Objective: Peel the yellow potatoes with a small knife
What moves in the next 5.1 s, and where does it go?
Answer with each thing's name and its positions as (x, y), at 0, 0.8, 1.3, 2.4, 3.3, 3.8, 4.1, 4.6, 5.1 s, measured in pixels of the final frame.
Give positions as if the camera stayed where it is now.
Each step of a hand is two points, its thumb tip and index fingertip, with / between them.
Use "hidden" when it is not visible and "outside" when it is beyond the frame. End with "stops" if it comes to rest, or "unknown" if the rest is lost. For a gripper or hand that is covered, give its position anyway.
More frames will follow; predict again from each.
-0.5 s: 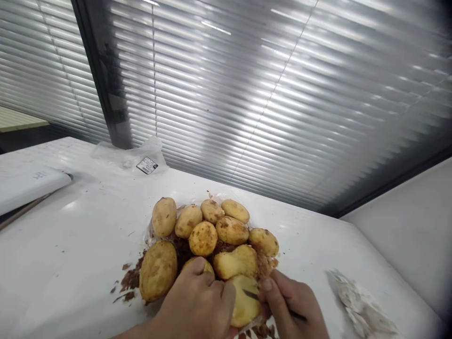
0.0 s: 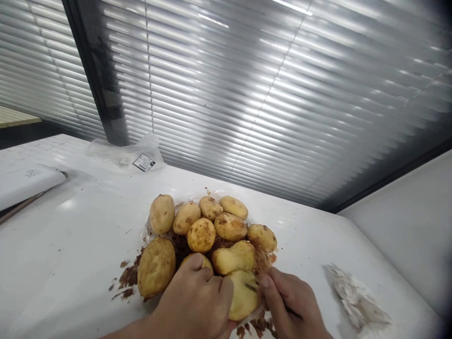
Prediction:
small dark knife: (273, 300) (269, 306) (278, 294) (269, 299) (275, 292) (275, 291) (278, 292) (277, 301) (284, 297)
right hand: (261, 279)/(266, 310) (265, 277)/(268, 306) (265, 271)/(269, 303) (260, 273)/(266, 304) (266, 268)/(267, 294) (265, 267)/(269, 294) (267, 266)/(271, 294) (262, 270)/(268, 302) (264, 270)/(272, 304)

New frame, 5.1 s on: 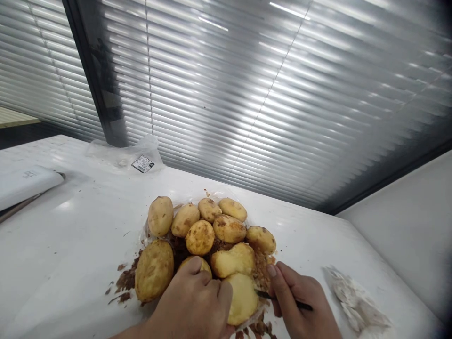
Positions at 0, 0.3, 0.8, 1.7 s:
small dark knife: (282, 300) (282, 301) (280, 318) (281, 300)
right hand: (263, 273)/(271, 307) (263, 274)/(271, 308) (261, 282)/(270, 319) (268, 272)/(272, 305)

